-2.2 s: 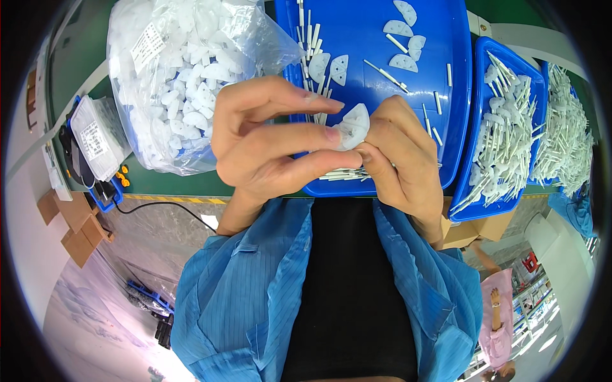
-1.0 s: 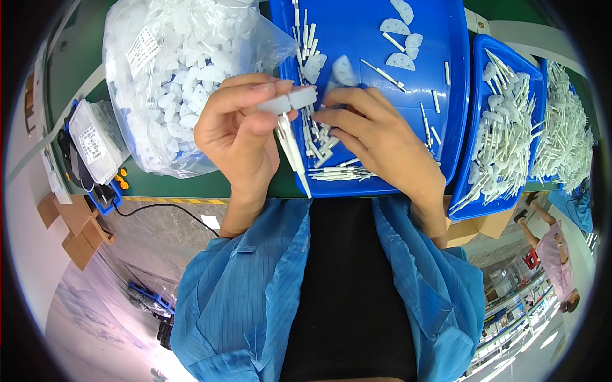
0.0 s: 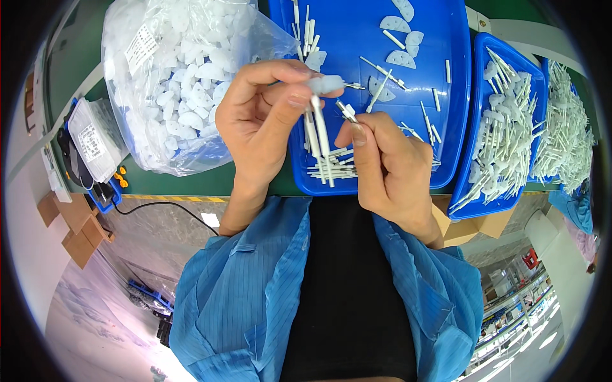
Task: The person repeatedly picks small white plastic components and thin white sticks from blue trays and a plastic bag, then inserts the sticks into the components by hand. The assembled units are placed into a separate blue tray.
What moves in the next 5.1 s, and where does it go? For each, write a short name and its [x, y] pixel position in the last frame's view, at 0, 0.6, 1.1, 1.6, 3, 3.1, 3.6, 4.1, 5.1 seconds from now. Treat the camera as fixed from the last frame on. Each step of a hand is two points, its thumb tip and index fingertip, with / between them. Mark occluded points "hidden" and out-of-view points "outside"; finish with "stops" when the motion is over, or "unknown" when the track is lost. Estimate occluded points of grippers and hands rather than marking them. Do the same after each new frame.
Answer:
white half-moon plastic piece with sticks: [324, 85] [339, 97] [335, 114] [340, 144] [336, 143] [344, 143] [373, 167] hidden hidden
thin white stick with wire tip: [352, 117] [362, 114] [355, 126] [352, 151] hidden hidden hidden hidden hidden
left hand: [296, 91]/[300, 76] [324, 112]/[311, 91] [337, 130]/[321, 102] [342, 176]/[316, 137] [349, 158]/[314, 145] [354, 153]/[322, 145] [374, 183]/[322, 65] [367, 107]/[365, 82] [343, 75]/[361, 57]
right hand: [351, 134]/[349, 129] [355, 128]/[358, 121] [347, 133]/[351, 131] [330, 158]/[344, 145] [352, 150]/[354, 135] [345, 145]/[349, 133] [396, 157]/[386, 123] [496, 153]/[491, 136] [390, 138]/[398, 130]

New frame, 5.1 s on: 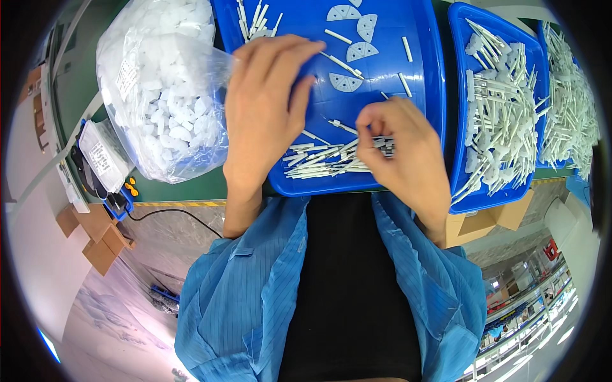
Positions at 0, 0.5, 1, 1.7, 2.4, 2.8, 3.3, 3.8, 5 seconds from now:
white half-moon plastic piece: [345, 83] [360, 101] [302, 86] [306, 83] [309, 84] [309, 89] [292, 123] [305, 141] [309, 130]
thin white stick with wire tip: [346, 128] [346, 128] [351, 128] [329, 105] [342, 123] [337, 117] [314, 127] [325, 153] hidden
left hand: [307, 74]/[320, 52] [347, 111]/[348, 88] [301, 94]/[305, 63] [300, 98]/[292, 70] [302, 101]/[293, 73] [303, 106]/[293, 83] [292, 125]/[276, 110] [307, 152]/[281, 128] [320, 150]/[305, 151]
right hand: [367, 130]/[372, 121] [363, 112]/[365, 90] [352, 131]/[356, 116] [323, 118]/[330, 106] [322, 123]/[326, 117] [327, 127]/[330, 121] [301, 142]/[304, 136] [301, 161]/[302, 141] [311, 131]/[309, 137]

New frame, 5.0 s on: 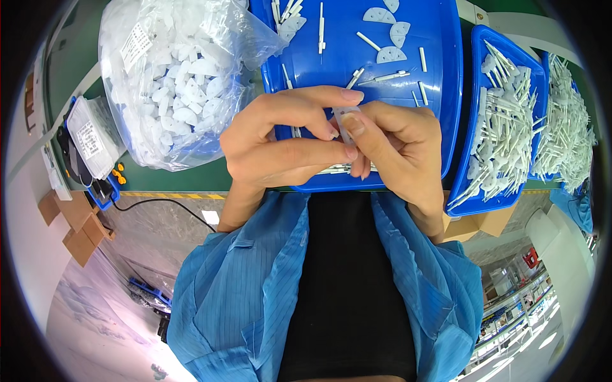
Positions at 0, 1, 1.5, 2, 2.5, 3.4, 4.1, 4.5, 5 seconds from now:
white half-moon plastic piece: [346, 124] [310, 93] [307, 69] [312, 69] [326, 75] [331, 99] [341, 124] [343, 123] [302, 92]
thin white stick with wire tip: hidden [316, 134] [312, 115] [315, 116] [329, 120] [333, 143] hidden hidden hidden
thin white stick with wire tip: [355, 78] [361, 94] [346, 109] [337, 94] [362, 113] [350, 108] hidden hidden hidden
left hand: [350, 146]/[338, 146] [306, 106]/[296, 82] [279, 77]/[289, 62] [283, 76]/[296, 63] [308, 85]/[306, 65] [330, 118]/[319, 88] [353, 139]/[345, 103] [348, 146]/[326, 123] [295, 115]/[270, 91]
right hand: [345, 126]/[339, 132] [360, 92]/[369, 84] [338, 118]/[342, 106] [327, 106]/[335, 98] [338, 109]/[351, 107] [336, 125]/[342, 114] [339, 135]/[348, 113] [347, 150]/[347, 123] [338, 111]/[340, 108]

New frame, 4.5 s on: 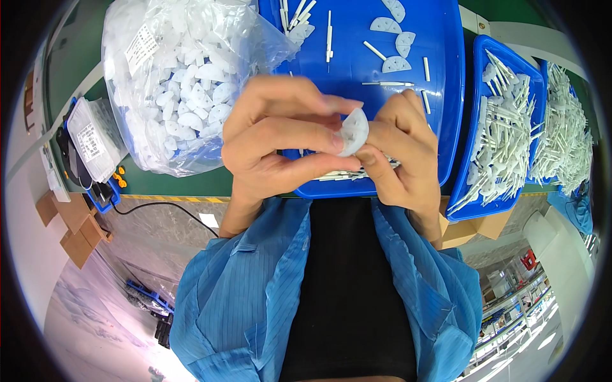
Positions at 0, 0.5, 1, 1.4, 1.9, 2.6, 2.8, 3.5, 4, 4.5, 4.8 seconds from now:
white half-moon plastic piece: [353, 132] [316, 102] [316, 79] [316, 77] [334, 77] [354, 101] [347, 114] [344, 146] [358, 139] [433, 150] hidden
thin white stick with wire tip: hidden hidden [334, 128] [344, 131] [360, 113] [383, 136] [372, 122] [370, 150] hidden hidden hidden
left hand: [358, 155]/[339, 132] [309, 124]/[285, 99] [283, 88]/[292, 60] [284, 83]/[296, 60] [304, 90]/[312, 67] [330, 107]/[335, 82] [350, 131]/[341, 98] [360, 168]/[344, 117] [356, 149]/[342, 125] [376, 161]/[336, 102] [348, 99]/[329, 51]
right hand: [356, 158]/[356, 132] [346, 119]/[348, 117] [339, 136]/[342, 122] [346, 142]/[354, 126] [347, 119]/[358, 111] [359, 127]/[367, 123] [365, 131]/[364, 121] [344, 153]/[354, 130] [352, 146]/[355, 119] [474, 158]/[437, 111] [561, 192]/[555, 164]

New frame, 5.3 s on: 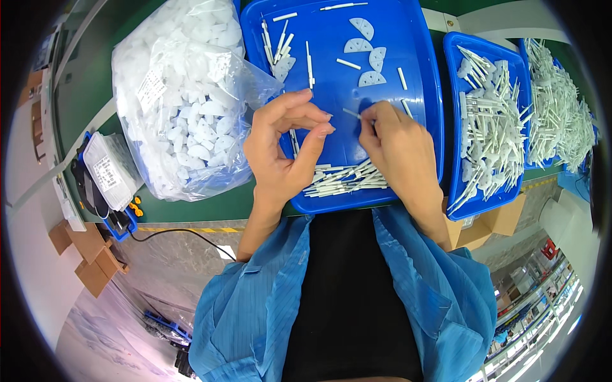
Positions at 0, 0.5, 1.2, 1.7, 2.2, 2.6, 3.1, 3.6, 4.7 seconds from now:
white half-moon plastic piece: [362, 27] [362, 27] [362, 27] [355, 53] [345, 89] [332, 102] [325, 135] [341, 146] [333, 135]
thin white stick with wire tip: [356, 115] [386, 122] [394, 106] [388, 107] [352, 110] [340, 125] [342, 144] [353, 158] hidden
left hand: [323, 125]/[301, 91] [328, 67]/[330, 39] [345, 129]/[358, 106] [347, 61]/[355, 44] [328, 105]/[327, 88] [320, 112]/[320, 96] [323, 143]/[309, 130] [337, 157]/[318, 138] [343, 157]/[322, 158]
right hand: [371, 122]/[377, 117] [388, 130]/[395, 113] [388, 112]/[391, 99] [384, 110]/[379, 102] [347, 124]/[351, 117] [343, 142]/[345, 139] [337, 163]/[333, 157] [337, 170]/[341, 159] [333, 147]/[332, 144]

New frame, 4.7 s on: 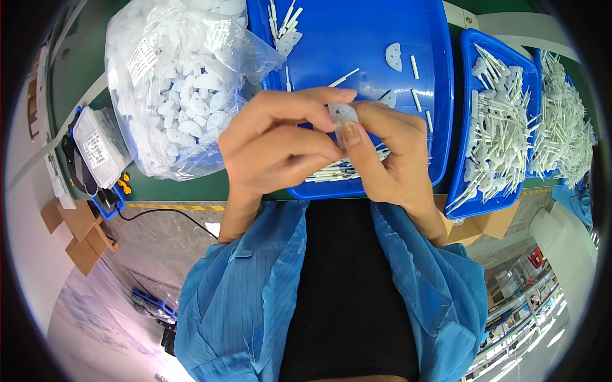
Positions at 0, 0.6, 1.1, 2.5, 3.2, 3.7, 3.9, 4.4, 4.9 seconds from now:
white half-moon plastic piece: [343, 119] [350, 130] [344, 112] [300, 79] [336, 129] [357, 161] [356, 147] [324, 130] [273, 81]
thin white stick with wire tip: hidden hidden hidden [302, 122] [329, 173] hidden hidden hidden hidden
thin white stick with wire tip: [342, 79] [342, 79] [342, 79] [333, 98] [349, 137] hidden hidden hidden hidden
left hand: [348, 144]/[325, 143] [354, 151]/[340, 147] [338, 130]/[324, 94] [274, 89]/[284, 70] [335, 147]/[318, 120] [367, 188]/[363, 154] [350, 168]/[343, 146] [327, 141]/[308, 137] [262, 95]/[257, 71]
right hand: [338, 131]/[337, 128] [369, 109]/[351, 113] [347, 138]/[349, 93] [325, 115]/[336, 104] [337, 152]/[337, 146] [349, 176]/[354, 158] [361, 164]/[361, 149] [358, 100]/[361, 101] [328, 43]/[317, 36]

